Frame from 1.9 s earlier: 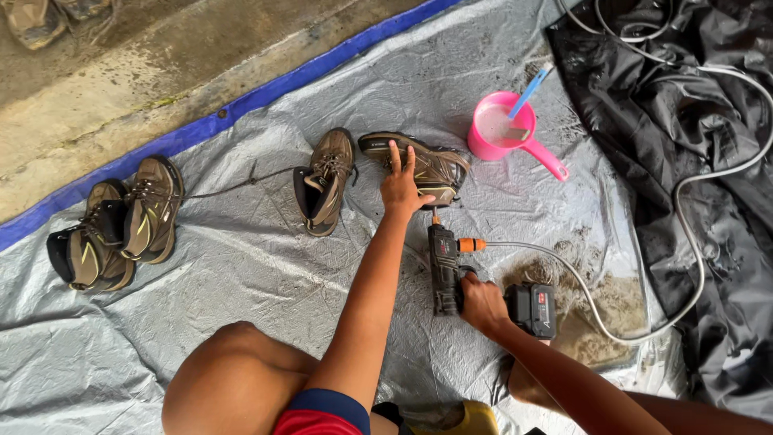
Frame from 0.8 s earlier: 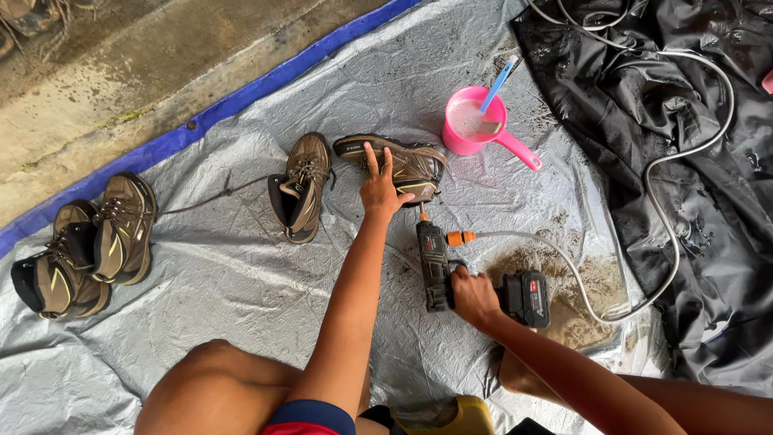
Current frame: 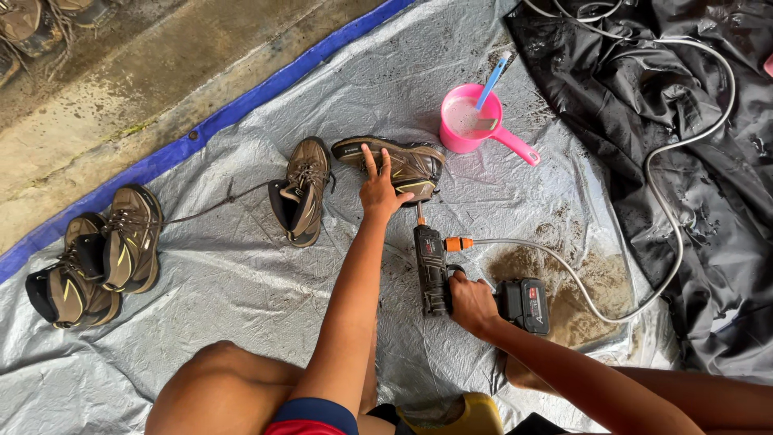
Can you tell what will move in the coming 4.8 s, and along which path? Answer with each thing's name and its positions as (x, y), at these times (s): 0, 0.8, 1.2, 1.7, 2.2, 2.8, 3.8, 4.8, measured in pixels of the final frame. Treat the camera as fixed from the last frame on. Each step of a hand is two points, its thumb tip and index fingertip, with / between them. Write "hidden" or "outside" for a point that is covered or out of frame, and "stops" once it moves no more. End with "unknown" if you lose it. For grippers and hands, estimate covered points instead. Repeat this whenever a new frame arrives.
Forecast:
black cordless pressure washer gun with hose: (432, 269) (432, 267) (432, 268) (433, 271) (430, 273) (432, 258) (433, 265) (429, 289)
left hand: (411, 195)/(385, 149) (413, 196)/(386, 149) (413, 195)/(385, 149) (412, 195)/(384, 148) (414, 197)/(386, 151) (416, 196)/(387, 152) (416, 194)/(388, 152) (409, 203)/(402, 172)
right hand: (458, 303)/(452, 292) (456, 302)/(451, 292) (456, 303)/(451, 292) (460, 304)/(454, 295) (455, 301)/(451, 293) (457, 287)/(452, 279) (457, 297)/(452, 289) (459, 319)/(455, 311)

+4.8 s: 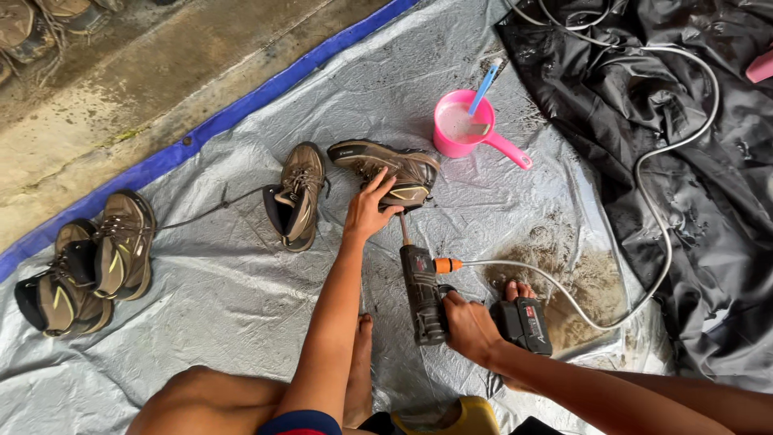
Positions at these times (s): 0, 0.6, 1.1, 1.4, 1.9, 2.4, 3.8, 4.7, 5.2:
brown hiking boot: (393, 169) (392, 169) (389, 153) (396, 148) (398, 153) (383, 153) (392, 171) (394, 156) (382, 153)
black cordless pressure washer gun with hose: (423, 294) (427, 308) (425, 317) (433, 293) (429, 306) (435, 290) (444, 279) (449, 279) (430, 296)
left hand: (403, 207)/(396, 177) (397, 194)/(392, 206) (397, 162)/(404, 159) (403, 174)/(391, 161) (404, 176)/(386, 185) (395, 188)/(387, 180) (400, 219)/(397, 193) (389, 186)/(379, 174) (361, 166)/(341, 142)
right hand: (453, 323)/(449, 315) (478, 342)/(465, 325) (474, 346)/(461, 333) (479, 330)/(469, 315) (470, 339)/(466, 324) (478, 326)/(471, 312) (489, 321)/(481, 298) (496, 320)/(483, 295) (478, 330)/(463, 311)

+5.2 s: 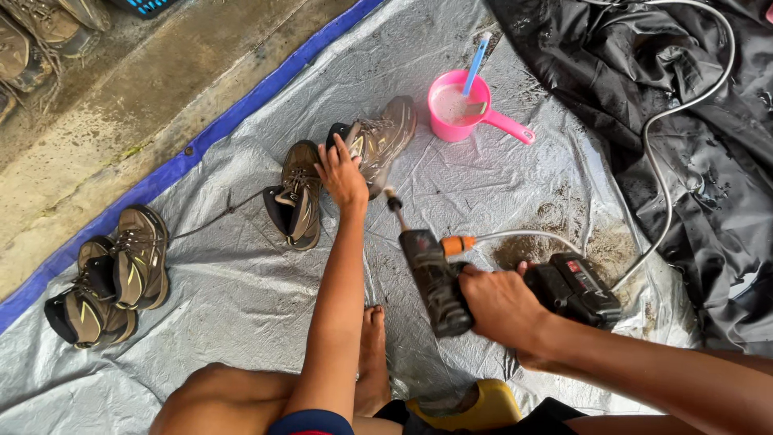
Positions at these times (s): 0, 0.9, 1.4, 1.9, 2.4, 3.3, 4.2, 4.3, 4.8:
brown hiking boot: (378, 144) (393, 141) (392, 144) (395, 142) (387, 143) (389, 161) (388, 160) (390, 159) (394, 167)
black cordless pressure washer gun with hose: (436, 283) (439, 279) (455, 234) (442, 251) (434, 222) (443, 213) (439, 215) (442, 214) (459, 205)
left hand: (359, 158)/(336, 137) (398, 175)/(388, 165) (386, 174)/(380, 164) (393, 179)/(382, 174) (386, 163)/(376, 145) (376, 179)/(379, 172) (386, 176)/(375, 151) (381, 171)/(377, 151) (421, 204)/(423, 183)
right hand: (487, 313)/(470, 295) (484, 310)/(472, 288) (495, 275)/(488, 252) (480, 289)/(474, 270) (471, 264)/(463, 244) (479, 247)/(470, 230) (478, 258)/(468, 235) (478, 257)/(471, 235) (503, 256)/(496, 233)

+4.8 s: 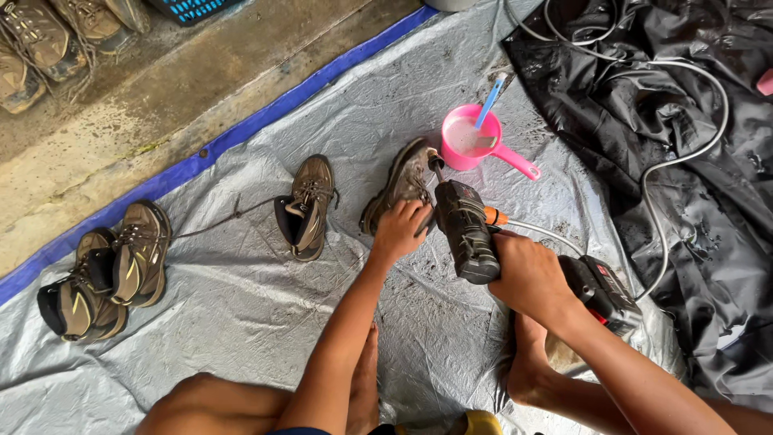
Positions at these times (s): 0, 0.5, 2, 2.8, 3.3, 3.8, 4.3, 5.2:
brown hiking boot: (403, 188) (398, 176) (421, 181) (412, 168) (419, 169) (411, 172) (412, 166) (407, 162)
black cordless pressure washer gun with hose: (466, 231) (467, 218) (468, 209) (447, 264) (451, 265) (453, 263) (455, 256) (465, 255)
left hand: (426, 226)/(430, 206) (380, 203)/(385, 180) (448, 171)/(414, 156) (401, 153)/(407, 143) (427, 171)/(403, 140) (416, 175)/(392, 166) (425, 183)/(389, 141) (403, 187)/(400, 175)
right hand: (505, 283)/(500, 261) (498, 273)/(495, 252) (494, 257)/(492, 243) (490, 301)/(479, 281) (494, 299)/(483, 283) (496, 297)/(486, 281) (495, 289)/(485, 274) (504, 291)/(498, 277)

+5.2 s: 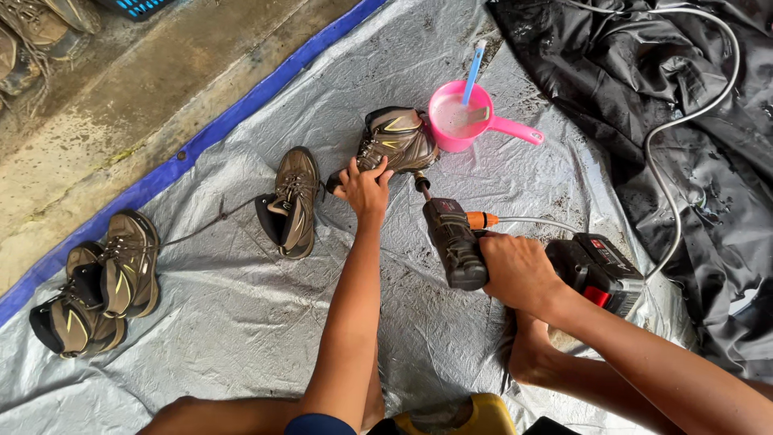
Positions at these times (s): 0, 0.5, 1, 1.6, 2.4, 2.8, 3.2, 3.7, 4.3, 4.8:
black cordless pressure washer gun with hose: (455, 243) (444, 270) (450, 268) (448, 265) (433, 278) (454, 258) (450, 260) stops
left hand: (390, 173)/(385, 161) (382, 171)/(386, 159) (382, 174)/(386, 160) (384, 177)/(389, 162) (378, 184)/(390, 165) stops
right hand: (498, 277)/(491, 263) (493, 305)/(482, 288) (495, 306)/(486, 287) (495, 306)/(484, 285) (486, 312)/(468, 291) (499, 302)/(492, 283) (493, 305)/(487, 286) (483, 313)/(476, 293) (485, 310)/(480, 292) (483, 317)/(475, 301)

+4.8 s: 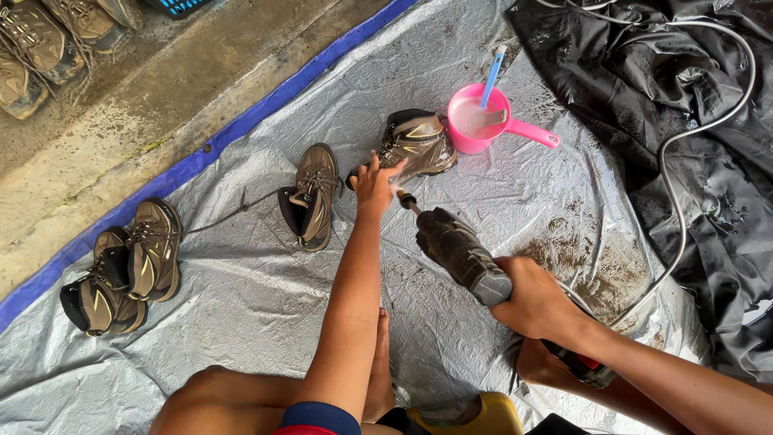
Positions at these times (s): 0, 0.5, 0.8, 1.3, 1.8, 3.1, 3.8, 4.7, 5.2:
black cordless pressure washer gun with hose: (464, 256) (471, 249) (455, 258) (445, 271) (483, 247) (490, 245) (459, 259) (469, 272) (441, 294)
left hand: (395, 185)/(405, 159) (385, 179)/(406, 163) (384, 180)/(405, 163) (376, 183)/(402, 168) (373, 182)/(405, 168) (377, 175)/(406, 165) (392, 168)/(404, 166) (385, 174)/(405, 162) (376, 175)/(402, 157)
right hand: (500, 309)/(492, 294) (503, 301)/(498, 286) (496, 309)/(488, 294) (485, 318)/(480, 304) (520, 300)/(513, 283) (524, 298)/(520, 280) (501, 310)/(493, 289) (508, 311)/(503, 297) (481, 325)/(480, 314)

